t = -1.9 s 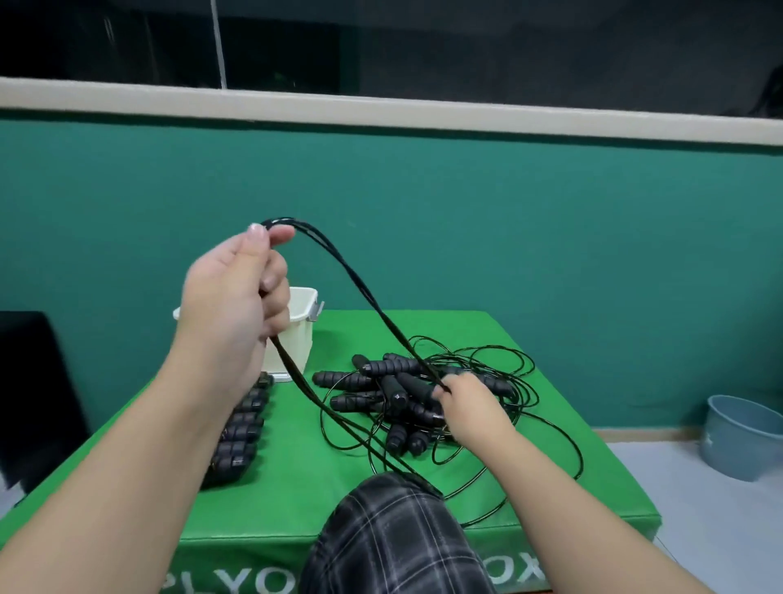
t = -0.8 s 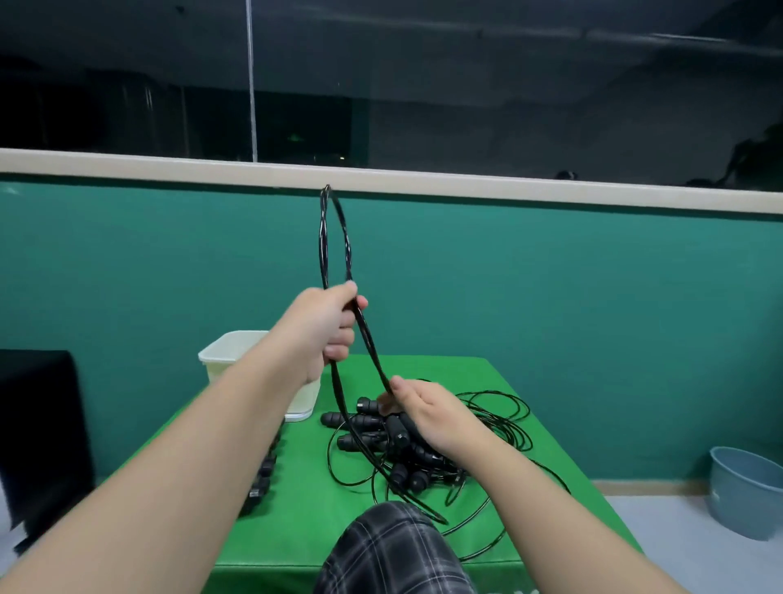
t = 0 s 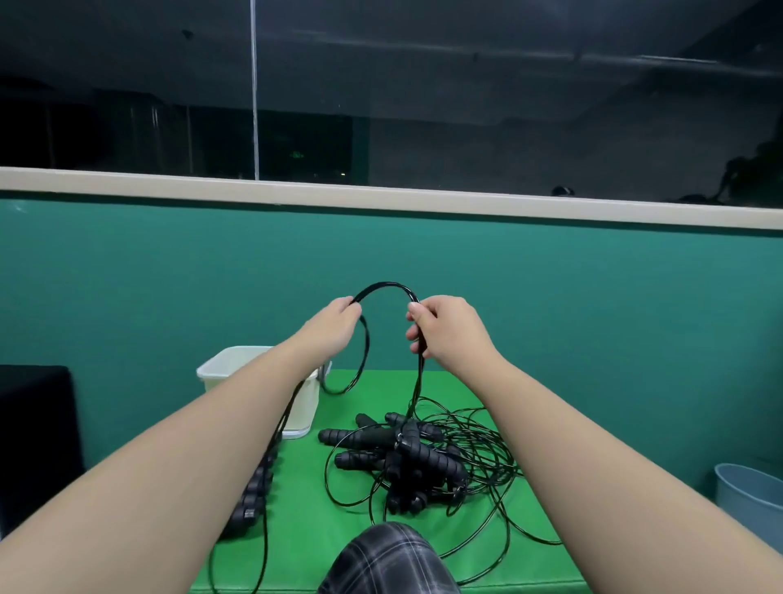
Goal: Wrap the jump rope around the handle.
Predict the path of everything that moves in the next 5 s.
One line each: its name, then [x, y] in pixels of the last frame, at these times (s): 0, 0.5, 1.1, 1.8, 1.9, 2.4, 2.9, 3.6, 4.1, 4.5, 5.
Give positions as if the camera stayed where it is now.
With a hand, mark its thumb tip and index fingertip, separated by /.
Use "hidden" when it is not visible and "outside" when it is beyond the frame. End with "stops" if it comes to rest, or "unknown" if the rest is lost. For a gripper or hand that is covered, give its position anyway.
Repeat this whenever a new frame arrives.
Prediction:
black jump rope with foam handles: [410, 435] [411, 452] [420, 473] [345, 509] [344, 506] [388, 513] [385, 508] [381, 496] [387, 495] [377, 498] [365, 501]
left hand: [356, 304]/[352, 297] [411, 395]/[421, 391] [386, 358]/[398, 369] [379, 349]/[397, 376] [378, 359]/[401, 389] [415, 478]/[409, 434] [412, 485]/[407, 450] [391, 479]/[383, 448] [393, 474]/[380, 477] [374, 421]/[376, 417] [327, 442]/[310, 459]
right hand: [414, 302]/[407, 324] [415, 302]/[404, 321] [422, 371]/[407, 354] [382, 367]/[385, 407] [382, 358]/[388, 401] [391, 375]/[379, 403] [395, 454]/[395, 423] [337, 552]/[385, 489] [352, 538]/[381, 504] [357, 551]/[378, 511] [365, 551]/[376, 497]

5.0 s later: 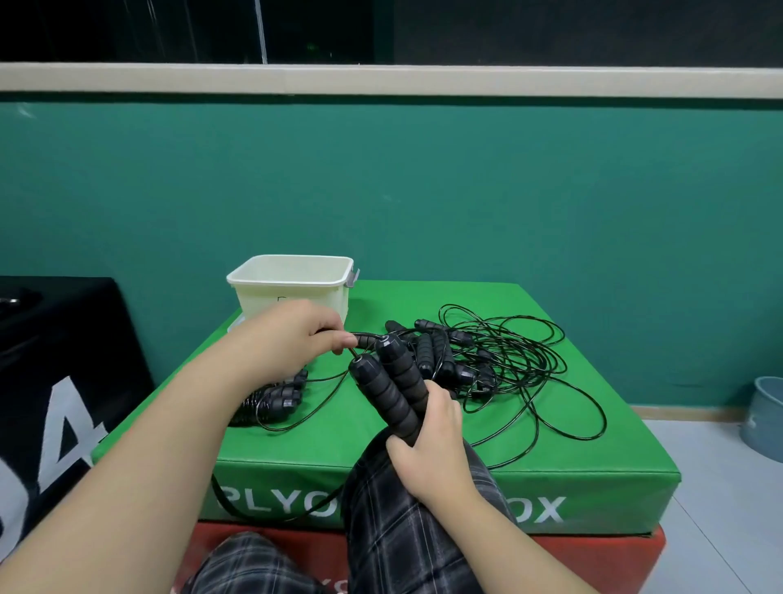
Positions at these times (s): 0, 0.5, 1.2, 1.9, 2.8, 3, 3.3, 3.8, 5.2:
black jump rope with foam handles: [398, 392] [423, 385] [438, 382] [378, 414] [377, 396] [386, 378] [388, 381] [418, 369] [330, 372]
left hand: [357, 335]/[340, 351] [344, 365]/[350, 375] [403, 445]/[429, 407] [335, 359]/[285, 365] [427, 442]/[406, 462] [411, 471]/[391, 486] [364, 445]/[353, 456] [400, 408]/[417, 403] [322, 395]/[339, 373]
right hand: [398, 436]/[408, 390] [411, 426]/[432, 382] [418, 405]/[443, 384] [385, 443]/[393, 391] [386, 424]/[405, 412] [395, 407]/[422, 389] [392, 411]/[419, 391] [402, 417]/[424, 397] [344, 377]/[335, 391]

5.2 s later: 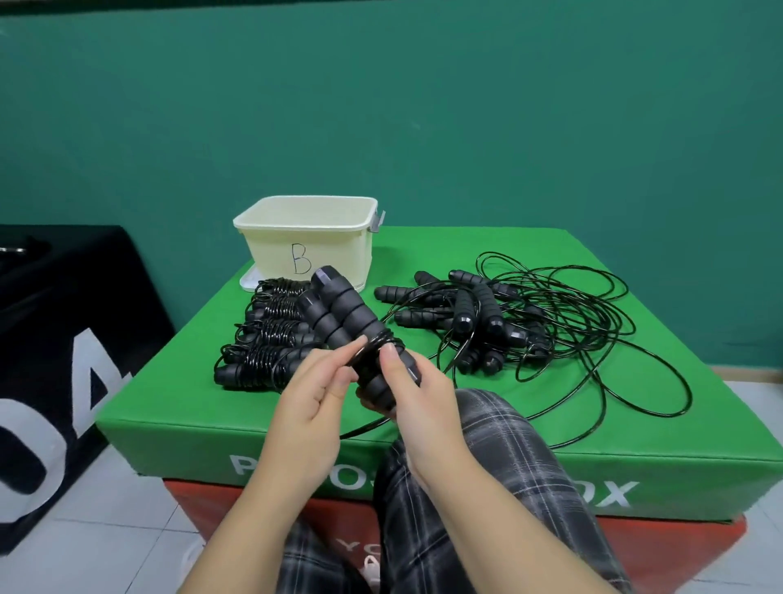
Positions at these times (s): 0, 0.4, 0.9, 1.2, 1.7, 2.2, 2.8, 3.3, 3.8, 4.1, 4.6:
black jump rope with foam handles: [358, 337] [361, 339] [348, 342] [367, 332] [357, 345] [348, 336] [364, 338] [366, 340] [356, 345] [371, 336] [382, 334]
left hand: [350, 367]/[371, 338] [359, 360]/[356, 368] [346, 369]/[348, 409] [352, 371]/[367, 355] [342, 372]/[343, 368] [349, 353]/[352, 399] [348, 366]/[353, 328] [354, 350]/[347, 354] [353, 355]/[354, 397] [382, 353]/[373, 380] [367, 367]/[368, 347]
right hand: [376, 343]/[365, 359] [392, 358]/[377, 357] [374, 371]/[386, 325] [370, 373]/[400, 319] [383, 368]/[385, 335] [369, 379]/[368, 323] [355, 380]/[381, 322] [388, 378]/[381, 336] [396, 376]/[363, 343] [371, 383]/[404, 309] [381, 375]/[409, 315]

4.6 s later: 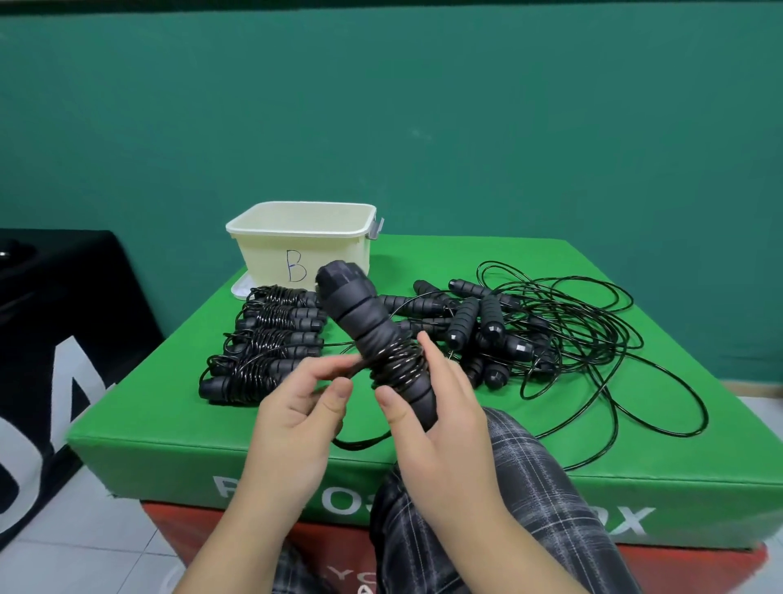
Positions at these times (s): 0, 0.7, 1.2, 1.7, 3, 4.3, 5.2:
black jump rope with foam handles: [382, 345] [359, 355] [385, 345] [367, 362] [382, 352] [362, 375] [371, 377]
left hand: [365, 383]/[366, 360] [352, 379]/[348, 408] [373, 376]/[390, 380] [341, 374]/[325, 362] [353, 386]/[374, 369] [346, 379]/[340, 418] [340, 381]/[327, 373]
right hand: [380, 391]/[410, 325] [404, 376]/[390, 338] [367, 394]/[420, 317] [385, 398]/[391, 349] [376, 391]/[415, 323] [409, 387]/[376, 358] [362, 411]/[377, 351]

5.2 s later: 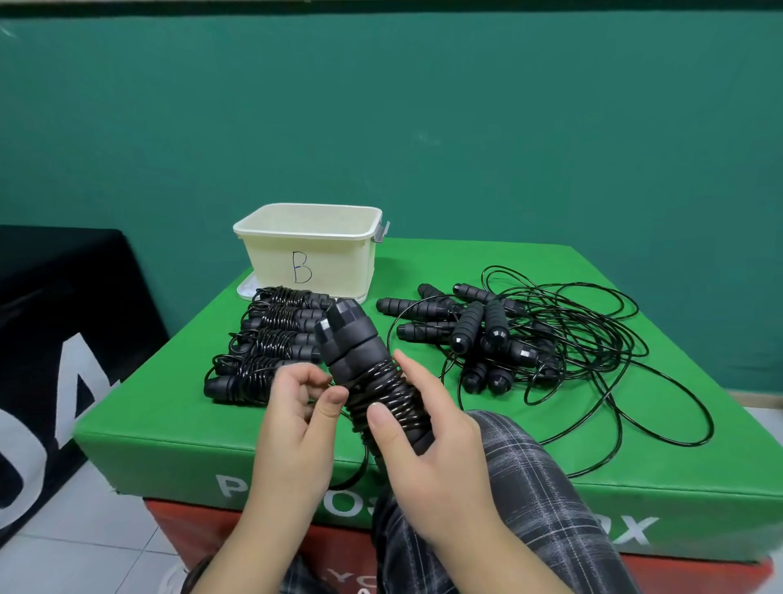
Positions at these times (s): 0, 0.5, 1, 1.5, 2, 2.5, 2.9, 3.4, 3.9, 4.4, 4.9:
black jump rope with foam handles: [377, 380] [370, 399] [384, 371] [368, 387] [362, 402] [375, 385] [368, 384] [356, 398] [380, 381] [383, 380] [354, 402]
left hand: [346, 383]/[334, 375] [344, 380]/[329, 439] [345, 385]/[373, 374] [337, 376]/[340, 376] [333, 379]/[336, 431] [356, 387]/[356, 398] [327, 385]/[323, 377] [325, 380]/[352, 393] [367, 390]/[370, 387] [326, 383]/[352, 375] [314, 405]/[337, 373]
right hand: [367, 414]/[384, 354] [396, 383]/[383, 355] [366, 397]/[403, 338] [375, 402]/[375, 367] [394, 393]/[372, 361] [348, 417]/[398, 349] [354, 421]/[366, 350] [362, 407]/[352, 353] [338, 424]/[408, 325] [353, 419]/[380, 338] [340, 446]/[352, 359]

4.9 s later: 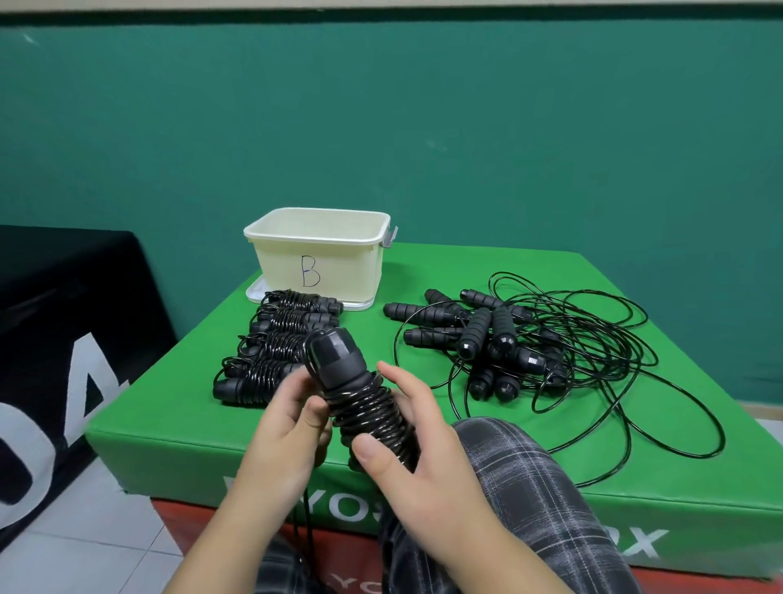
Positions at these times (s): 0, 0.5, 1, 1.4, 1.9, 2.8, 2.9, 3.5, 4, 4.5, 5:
black jump rope with foam handles: [365, 407] [381, 407] [394, 389] [382, 389] [358, 417] [379, 411] [378, 412] [424, 459] [501, 476] [507, 478] [531, 482]
left hand: [326, 409]/[346, 378] [352, 401]/[367, 388] [346, 406]/[375, 374] [338, 385]/[342, 373] [322, 388]/[353, 397] [350, 390]/[347, 397] [354, 385]/[349, 387] [448, 426]/[397, 378] [537, 407]/[473, 379] [548, 400]/[490, 391] [564, 408]/[509, 387]
right hand: [350, 450]/[363, 364] [406, 393]/[389, 351] [361, 419]/[431, 338] [367, 421]/[392, 350] [362, 426]/[354, 372] [339, 441]/[394, 350] [347, 447]/[374, 361] [432, 414]/[433, 352] [505, 402]/[520, 385] [541, 402]/[534, 371] [591, 415]/[614, 348]

